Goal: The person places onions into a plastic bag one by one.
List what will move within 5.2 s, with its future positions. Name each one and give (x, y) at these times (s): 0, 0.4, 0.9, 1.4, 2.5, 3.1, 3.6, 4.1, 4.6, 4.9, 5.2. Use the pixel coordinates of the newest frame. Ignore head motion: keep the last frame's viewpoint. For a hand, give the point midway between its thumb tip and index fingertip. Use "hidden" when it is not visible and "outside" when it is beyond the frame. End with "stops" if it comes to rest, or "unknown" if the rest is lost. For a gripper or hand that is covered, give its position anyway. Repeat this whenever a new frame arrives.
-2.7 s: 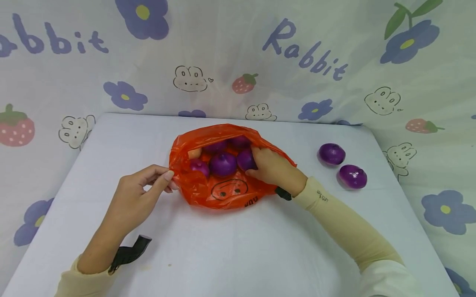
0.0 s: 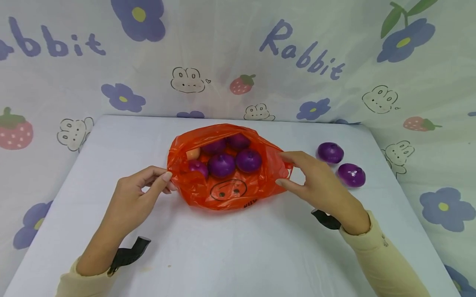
purple onion with white marks: (351, 175) (351, 175) (351, 175) (351, 175) (350, 174) (348, 177) (345, 182) (330, 184) (310, 189) (294, 191) (278, 189)
right hand: (271, 171) (291, 172) (322, 169) (343, 168) (346, 175) (344, 178) (340, 182) (324, 186) (304, 190) (288, 192) (271, 193)

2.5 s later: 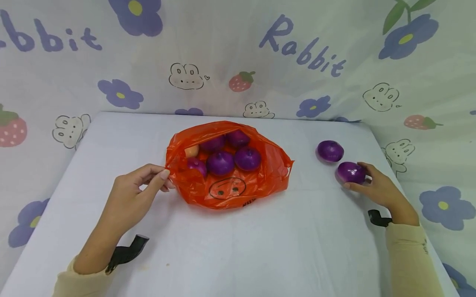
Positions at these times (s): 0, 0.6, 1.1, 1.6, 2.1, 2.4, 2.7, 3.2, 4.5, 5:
purple onion with white marks: (350, 173) (348, 175) (345, 181) (331, 183) (310, 188) (294, 190) (277, 188) (246, 173) (215, 190) (212, 194)
right hand: (346, 174) (344, 176) (340, 181) (324, 185) (304, 189) (288, 191) (270, 191) (239, 174) (202, 192) (200, 197)

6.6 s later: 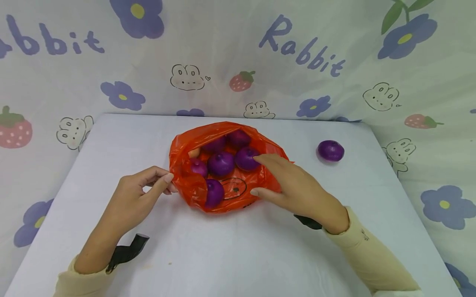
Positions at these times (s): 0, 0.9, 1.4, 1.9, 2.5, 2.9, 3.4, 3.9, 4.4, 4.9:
right hand: (246, 177) (306, 157) (326, 149) (331, 148) (326, 149) (325, 149) (326, 151) (326, 154) (325, 155) (318, 158)

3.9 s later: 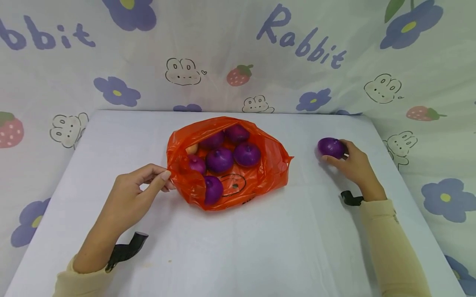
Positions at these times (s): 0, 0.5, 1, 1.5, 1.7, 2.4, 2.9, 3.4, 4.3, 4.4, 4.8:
purple onion: (331, 148) (329, 150) (324, 152) (317, 153) (312, 154) (282, 162) (257, 164) (242, 171) (236, 179) (236, 179) (236, 183)
right hand: (326, 149) (325, 150) (318, 153) (311, 156) (305, 158) (277, 165) (249, 167) (236, 174) (229, 184) (230, 184) (231, 187)

